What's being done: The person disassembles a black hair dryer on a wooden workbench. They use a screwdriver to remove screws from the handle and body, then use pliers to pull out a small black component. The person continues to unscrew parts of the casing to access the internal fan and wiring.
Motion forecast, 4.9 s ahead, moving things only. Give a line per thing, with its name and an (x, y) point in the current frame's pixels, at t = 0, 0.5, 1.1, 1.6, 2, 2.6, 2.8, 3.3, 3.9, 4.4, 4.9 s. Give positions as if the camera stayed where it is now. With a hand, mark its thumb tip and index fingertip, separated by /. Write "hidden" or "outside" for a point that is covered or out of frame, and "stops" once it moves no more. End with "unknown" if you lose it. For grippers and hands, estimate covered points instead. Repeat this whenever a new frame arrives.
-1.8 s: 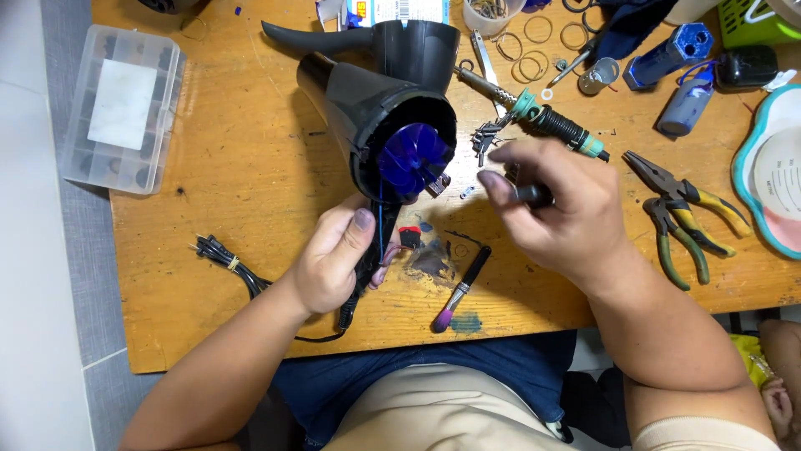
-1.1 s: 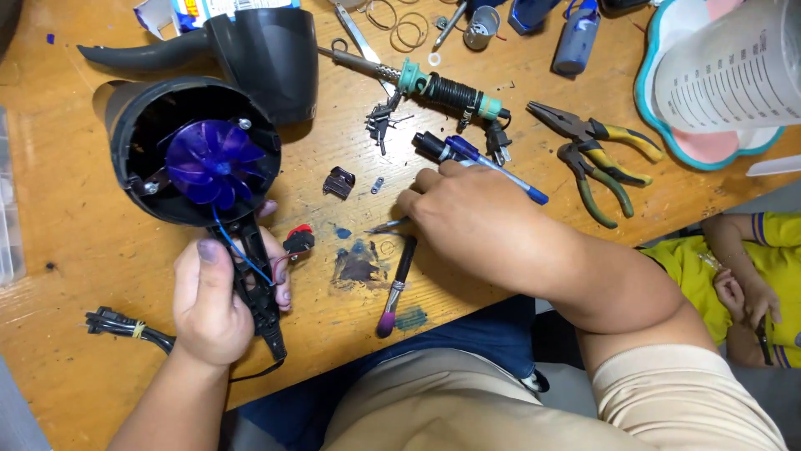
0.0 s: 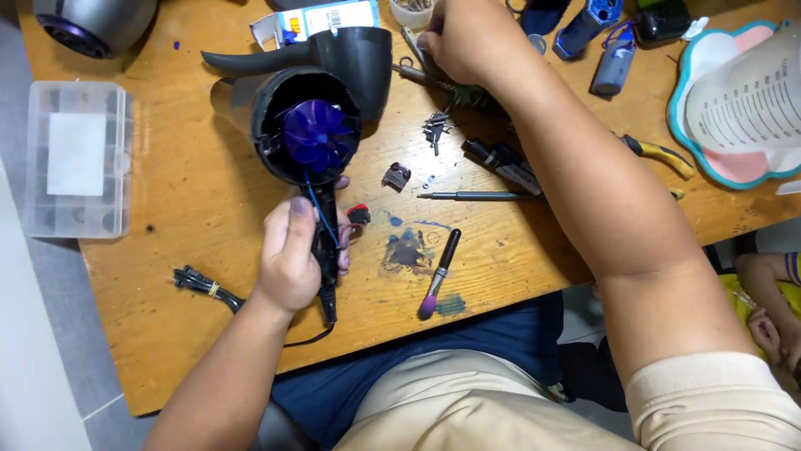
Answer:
black hair dryer body with blue fan: (300, 135) (306, 137) (313, 135) (302, 130) (317, 138) (313, 141) (319, 138) (328, 143) (317, 148) (320, 160) (319, 165)
green-handled cutting pliers: (623, 188) (623, 188) (623, 188) (623, 188) (623, 188) (623, 188) (625, 185) (599, 198) (429, 193) (427, 207) (431, 224)
left hand: (301, 195)/(347, 193) (296, 202)/(351, 213) (298, 195)/(355, 186) (296, 196)/(349, 185) (304, 205)/(357, 197) (313, 206)/(360, 221) (314, 206)/(363, 199) (323, 219)/(366, 201) (342, 242)/(365, 236) (350, 255)/(365, 252) (344, 267)/(358, 242)
right hand: (428, 36)/(439, 28) (599, 159)/(628, 128) (606, 186)/(656, 160) (620, 317)/(598, 289) (683, 265)/(702, 269) (644, 244)/(635, 237) (616, 221)/(642, 201) (632, 202)/(625, 218) (489, 192)/(461, 238) (478, 201)/(439, 250) (481, 220)/(413, 244)

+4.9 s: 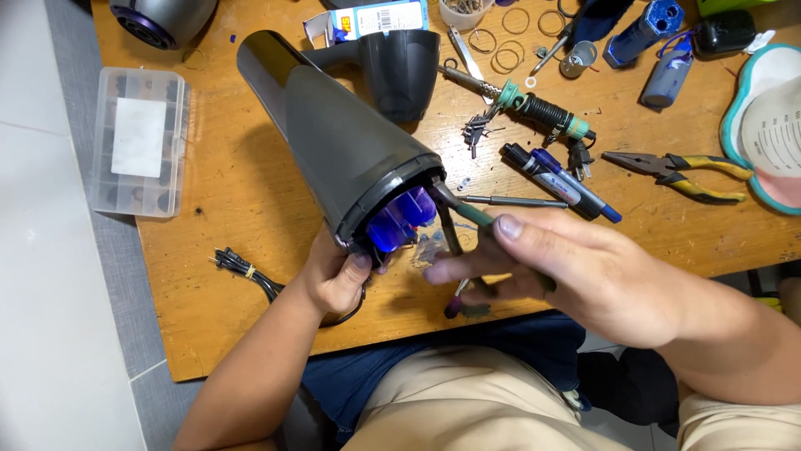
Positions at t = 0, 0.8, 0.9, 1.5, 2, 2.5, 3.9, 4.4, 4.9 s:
black hair dryer body with blue fan: (353, 153) (354, 157) (354, 158) (356, 156) (352, 156) (354, 155) (316, 143) (308, 144) (316, 149)
green-handled cutting pliers: (463, 223) (465, 231) (465, 233) (462, 233) (460, 229) (469, 229) (516, 161) (520, 179) (460, 265)
left hand: (370, 255)/(386, 232) (371, 258)/(384, 243) (376, 258)/(396, 233) (375, 258)/(388, 247) (371, 260)/(384, 246) (379, 257)/(395, 249) (341, 234)/(360, 200) (332, 232)/(359, 196) (316, 218)/(361, 186)
right hand: (513, 221)/(440, 239) (527, 232)/(504, 286) (524, 225)/(510, 282) (519, 224)/(467, 284) (514, 231)/(499, 285) (495, 265)/(515, 295) (522, 190)/(543, 199) (525, 216)/(540, 220) (476, 289)/(479, 275)

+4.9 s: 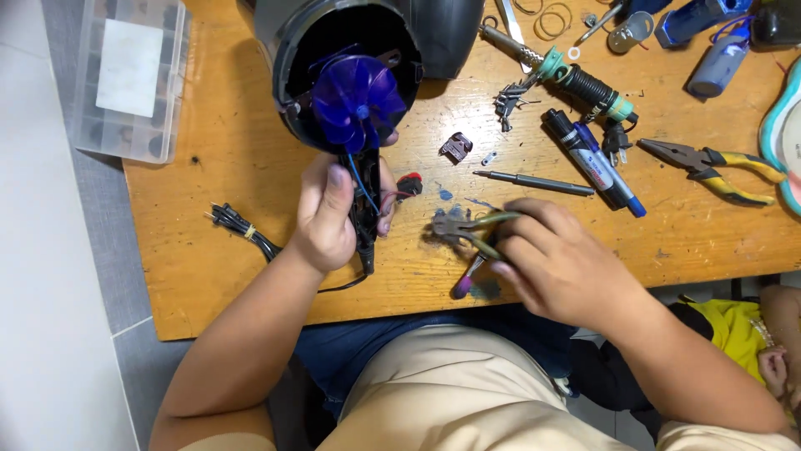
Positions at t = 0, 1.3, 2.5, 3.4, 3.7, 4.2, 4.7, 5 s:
black hair dryer body with blue fan: (344, 81) (360, 64) (391, 74) (367, 53) (363, 49) (368, 53) (367, 48) (370, 46)
slim gray screwdriver: (536, 183) (469, 211) (448, 188) (490, 149) (489, 138) (487, 135) (493, 133) (489, 129)
green-handled cutting pliers: (478, 233) (461, 216) stops
left hand: (340, 165)/(390, 133) (368, 159)/(403, 153) (397, 173)/(412, 186) (400, 160)/(412, 130) (403, 152)/(408, 136) (406, 151)/(409, 149) stops
right hand: (497, 260)/(501, 244) (496, 250)/(526, 240) (460, 233)/(483, 225) (507, 163)/(518, 148) (521, 158)/(517, 126) (515, 144)/(507, 133) (522, 144)/(507, 128) (521, 136)/(509, 126)

